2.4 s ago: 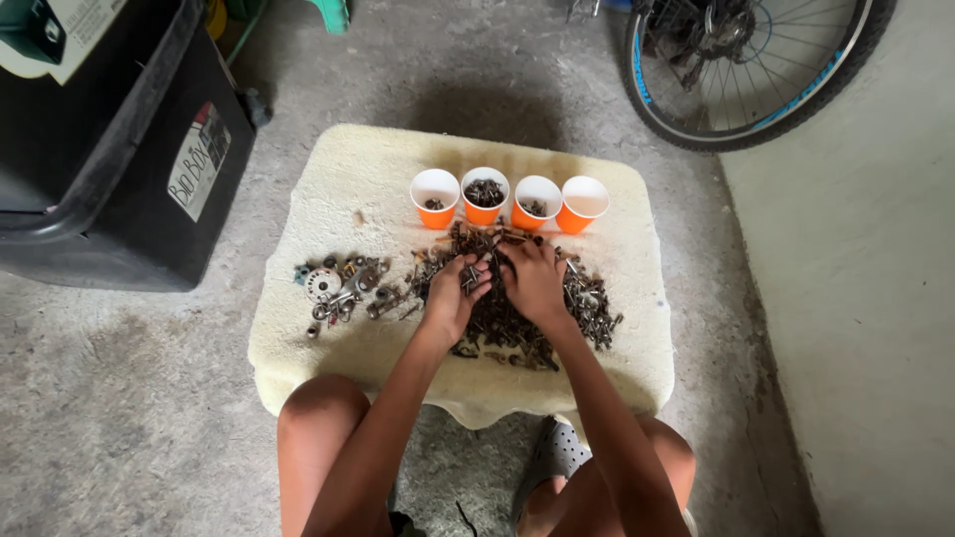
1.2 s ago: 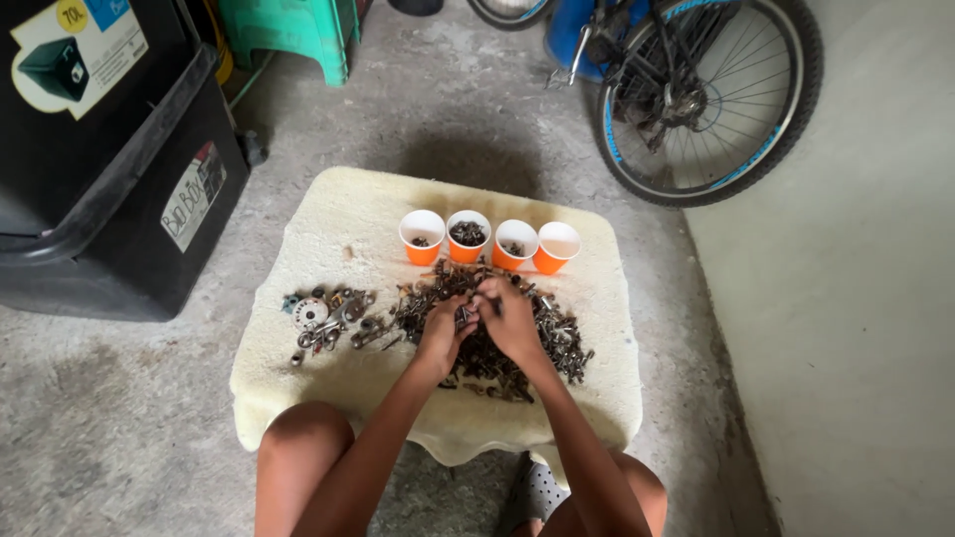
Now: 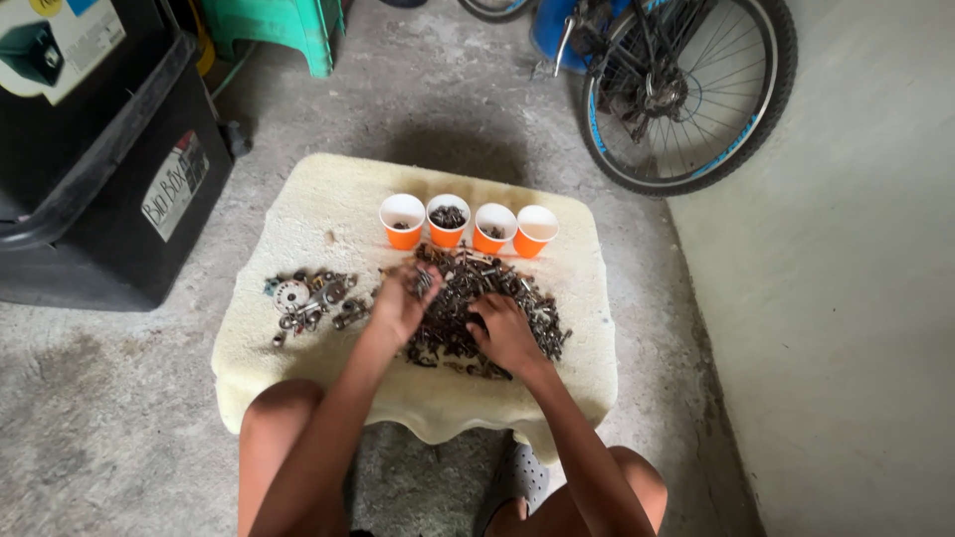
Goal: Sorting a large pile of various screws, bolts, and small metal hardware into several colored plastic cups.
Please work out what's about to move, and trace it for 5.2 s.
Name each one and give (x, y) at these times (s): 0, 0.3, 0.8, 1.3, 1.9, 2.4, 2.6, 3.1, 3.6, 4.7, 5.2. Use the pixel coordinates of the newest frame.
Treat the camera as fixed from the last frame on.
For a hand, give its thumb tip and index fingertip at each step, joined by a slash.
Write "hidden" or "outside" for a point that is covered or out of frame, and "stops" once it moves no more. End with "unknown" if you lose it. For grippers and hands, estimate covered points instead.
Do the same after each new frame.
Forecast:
handful of dark metal bolts: (422, 282) (423, 250) (439, 224) hidden hidden hidden hidden hidden hidden hidden hidden
left hand: (408, 262)/(416, 263) (405, 231)/(416, 230) (426, 202)/(435, 202) (429, 193)/(444, 200) (453, 299)/(451, 292) (437, 315)/(443, 301) (437, 317)/(441, 304) (445, 320)/(445, 304) (443, 297)/(442, 287) (449, 286)/(459, 290) (433, 282)/(441, 276)
right hand: (471, 328)/(471, 307) (471, 328)/(471, 306) (471, 335)/(470, 310) (459, 339)/(460, 317) (472, 326)/(460, 306) (466, 322)/(462, 309) (464, 320)/(463, 303) (457, 316)/(460, 302) (459, 309)/(462, 305) (462, 293)/(457, 274) (466, 310)/(463, 292)

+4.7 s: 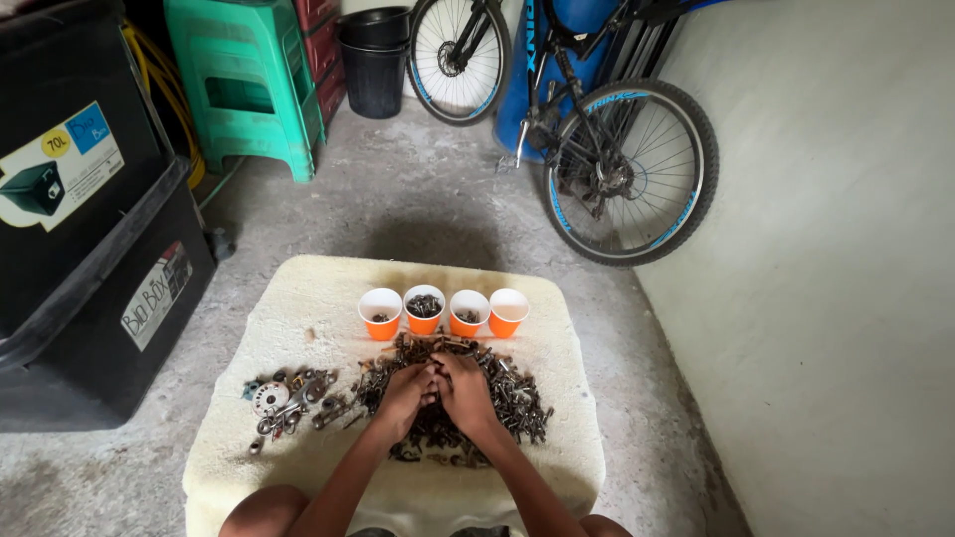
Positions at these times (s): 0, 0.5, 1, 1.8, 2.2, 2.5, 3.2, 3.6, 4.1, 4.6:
left hand: (431, 367)/(441, 371) (414, 365)/(422, 357) (423, 367)/(428, 359) (423, 364)/(430, 361) (425, 365)/(432, 360) (423, 366)/(431, 361) (428, 358)/(440, 360) stops
right hand: (442, 375)/(436, 356) (449, 392)/(445, 373) (456, 390)/(448, 376) (450, 392)/(448, 374) (448, 384)/(445, 374) (447, 399)/(444, 374) (446, 366)/(444, 358) (443, 364)/(436, 351) stops

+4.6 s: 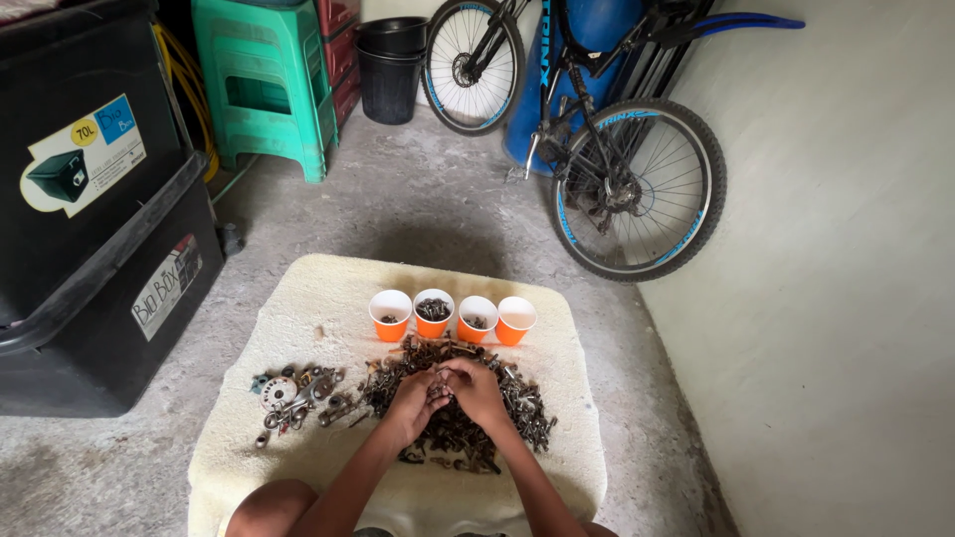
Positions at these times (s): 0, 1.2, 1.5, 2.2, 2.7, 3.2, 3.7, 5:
small bunch of silver bolts: (436, 389) (423, 385) (423, 383) (415, 352) (425, 324) hidden hidden hidden
left hand: (433, 370)/(444, 374) (423, 355)/(426, 366) (426, 357)/(432, 357) (388, 321)/(426, 318) (414, 300)/(432, 298) (432, 281)/(431, 286) (448, 332)/(445, 320) (421, 388)/(427, 379)
right hand: (447, 375)/(440, 365) (442, 379)/(441, 371) (469, 358)/(466, 351) (476, 365)/(466, 349) (458, 398)/(434, 380) (438, 422)/(425, 407) (438, 425)/(426, 400) (439, 399)/(433, 382)

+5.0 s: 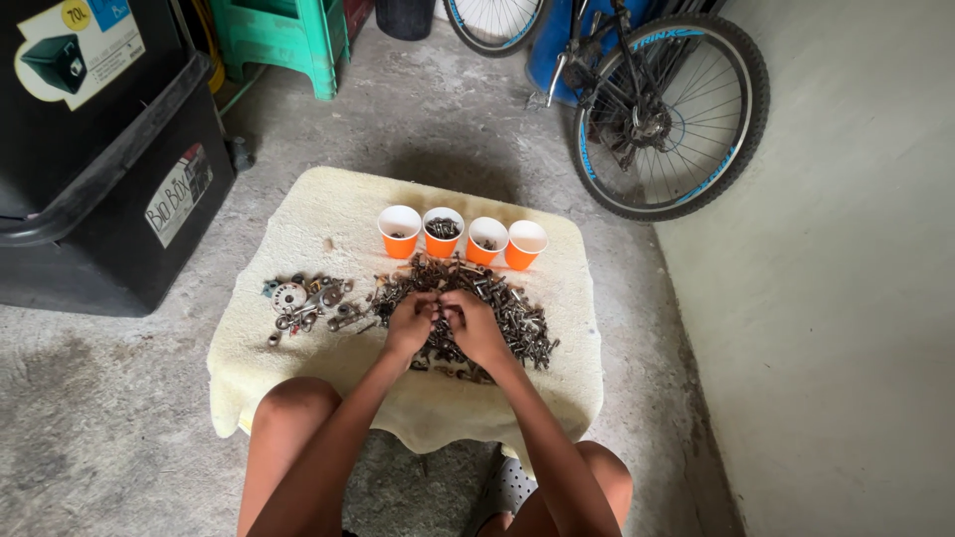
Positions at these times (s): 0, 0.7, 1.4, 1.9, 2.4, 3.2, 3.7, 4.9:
left hand: (431, 305)/(437, 297) (443, 314)/(444, 297) (448, 325)/(444, 308) (447, 327)/(445, 312) (454, 310)/(452, 299) (451, 304)/(446, 288) (442, 292)/(446, 281) (419, 271)/(450, 273)
right hand: (449, 313)/(444, 296) (459, 331)/(454, 317) (472, 327)/(461, 308) (476, 333)/(466, 316) (470, 302)/(470, 295) (474, 326)/(463, 311) (472, 323)/(465, 313) (484, 284)/(481, 278)

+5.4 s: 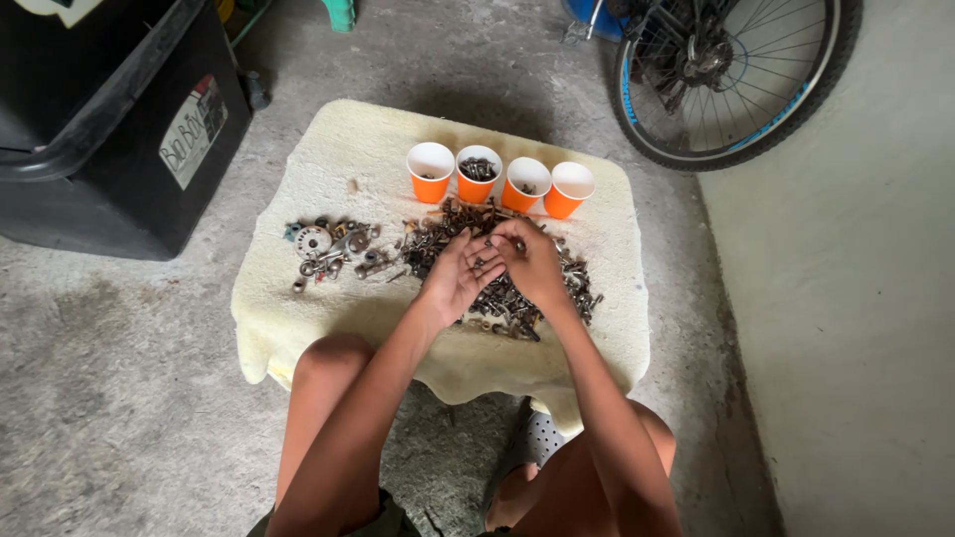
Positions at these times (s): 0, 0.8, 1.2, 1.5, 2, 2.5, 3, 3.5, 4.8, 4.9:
handful of small metal nuts: (476, 265) hidden hidden hidden hidden (345, 251) (404, 252) (425, 258) (443, 257) (446, 256)
left hand: (465, 230)/(493, 239) (484, 242)/(491, 247) (482, 239)/(486, 239) (460, 227)/(463, 224) (361, 217)/(369, 217) (339, 227)/(355, 220) (401, 225)/(419, 223) (425, 229)/(443, 226) (437, 232)/(453, 228) (441, 231)/(457, 227)
right hand: (499, 242)/(497, 234) (497, 234)/(499, 226) (496, 234)/(496, 226) (492, 236)/(494, 217) (483, 263)/(481, 253) (500, 262)/(491, 258) (503, 279)/(493, 269) (494, 271)/(490, 267) (501, 260)/(502, 254) (504, 271)/(498, 259)

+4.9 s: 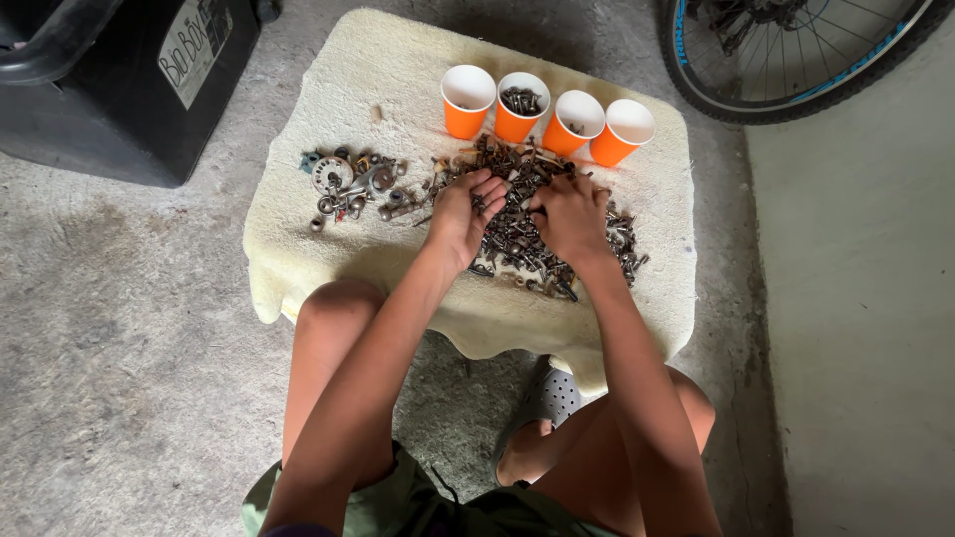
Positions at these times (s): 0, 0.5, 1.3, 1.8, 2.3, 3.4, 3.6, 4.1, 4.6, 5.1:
handful of small metal nuts: (477, 203) (484, 205) (482, 202) (478, 202) (477, 205) (506, 207) (497, 203) (531, 161) (542, 129) (562, 97)
left hand: (474, 174)/(492, 170) (482, 174)/(500, 172) (479, 172)/(497, 173) (472, 169)/(494, 172) (471, 170)/(493, 173) (504, 160)/(523, 155) (482, 151)/(504, 140) (444, 146)/(468, 130) (462, 139)/(495, 133) (463, 138)/(507, 141)
right hand: (541, 224)/(535, 210) (535, 198)/(535, 189) (540, 217)/(536, 207) (528, 206)/(525, 195) (526, 200)/(525, 191) (526, 175)/(506, 177) (517, 170)/(497, 166) (561, 134)/(531, 137) (571, 101)/(542, 104) (585, 62)/(570, 79)

